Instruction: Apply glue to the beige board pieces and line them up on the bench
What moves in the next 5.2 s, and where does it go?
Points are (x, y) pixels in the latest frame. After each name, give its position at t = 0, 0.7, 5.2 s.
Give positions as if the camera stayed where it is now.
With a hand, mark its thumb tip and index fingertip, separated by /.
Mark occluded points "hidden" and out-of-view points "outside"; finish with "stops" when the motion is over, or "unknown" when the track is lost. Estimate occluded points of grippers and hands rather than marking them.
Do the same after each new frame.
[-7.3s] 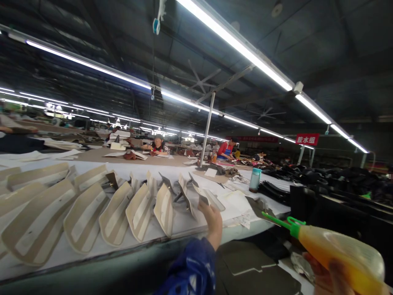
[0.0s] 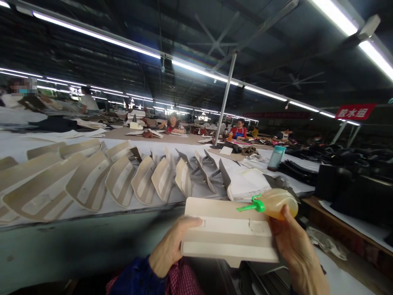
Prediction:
yellow glue squeeze bottle with green nozzle: (278, 203) (329, 216) (303, 220)
beige board piece with dark backing: (230, 232) (229, 224) (240, 226)
left hand: (202, 219)/(204, 218) (202, 204)/(215, 208) (217, 219)/(214, 212)
right hand: (281, 203)/(274, 200) (333, 215)/(323, 201) (287, 226)/(317, 234)

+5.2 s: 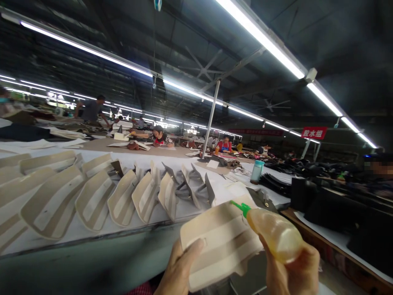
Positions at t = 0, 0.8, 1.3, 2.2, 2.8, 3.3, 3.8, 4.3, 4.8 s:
yellow glue squeeze bottle with green nozzle: (274, 233) (282, 232) (285, 231) (269, 240) (285, 227) (273, 230) (283, 226) (257, 233) (243, 244)
beige board piece with dark backing: (221, 244) (218, 245) (216, 244) (212, 243) (213, 238) (210, 238) (212, 239) (209, 239) (209, 238)
left hand: (198, 238)/(197, 230) (196, 237)/(192, 227) (197, 237)/(190, 223) (195, 235)/(189, 222) (193, 232)/(186, 222) stops
right hand: (261, 240)/(286, 245) (269, 232)/(293, 237) (276, 230)/(297, 233) (263, 244)/(281, 244) (273, 224)/(298, 232) (261, 234)/(286, 239) (269, 224)/(294, 232) (249, 235)/(268, 237) (238, 250)/(251, 241)

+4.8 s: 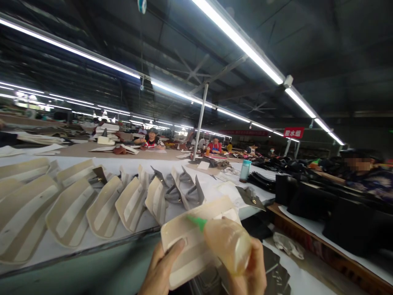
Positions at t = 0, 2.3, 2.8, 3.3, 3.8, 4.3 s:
yellow glue squeeze bottle with green nozzle: (227, 243) outside outside outside (273, 244) (281, 232)
beige board piece with dark backing: (198, 240) (156, 200) stops
beige board piece with dark backing: hidden outside outside outside (241, 289) (224, 271)
left hand: (179, 237)/(176, 227) (253, 294)/(260, 276) outside/(254, 278) (255, 248)/(254, 240) (236, 233)/(221, 235) (194, 242)/(193, 250)
right hand: (223, 249)/(235, 239) outside outside unknown

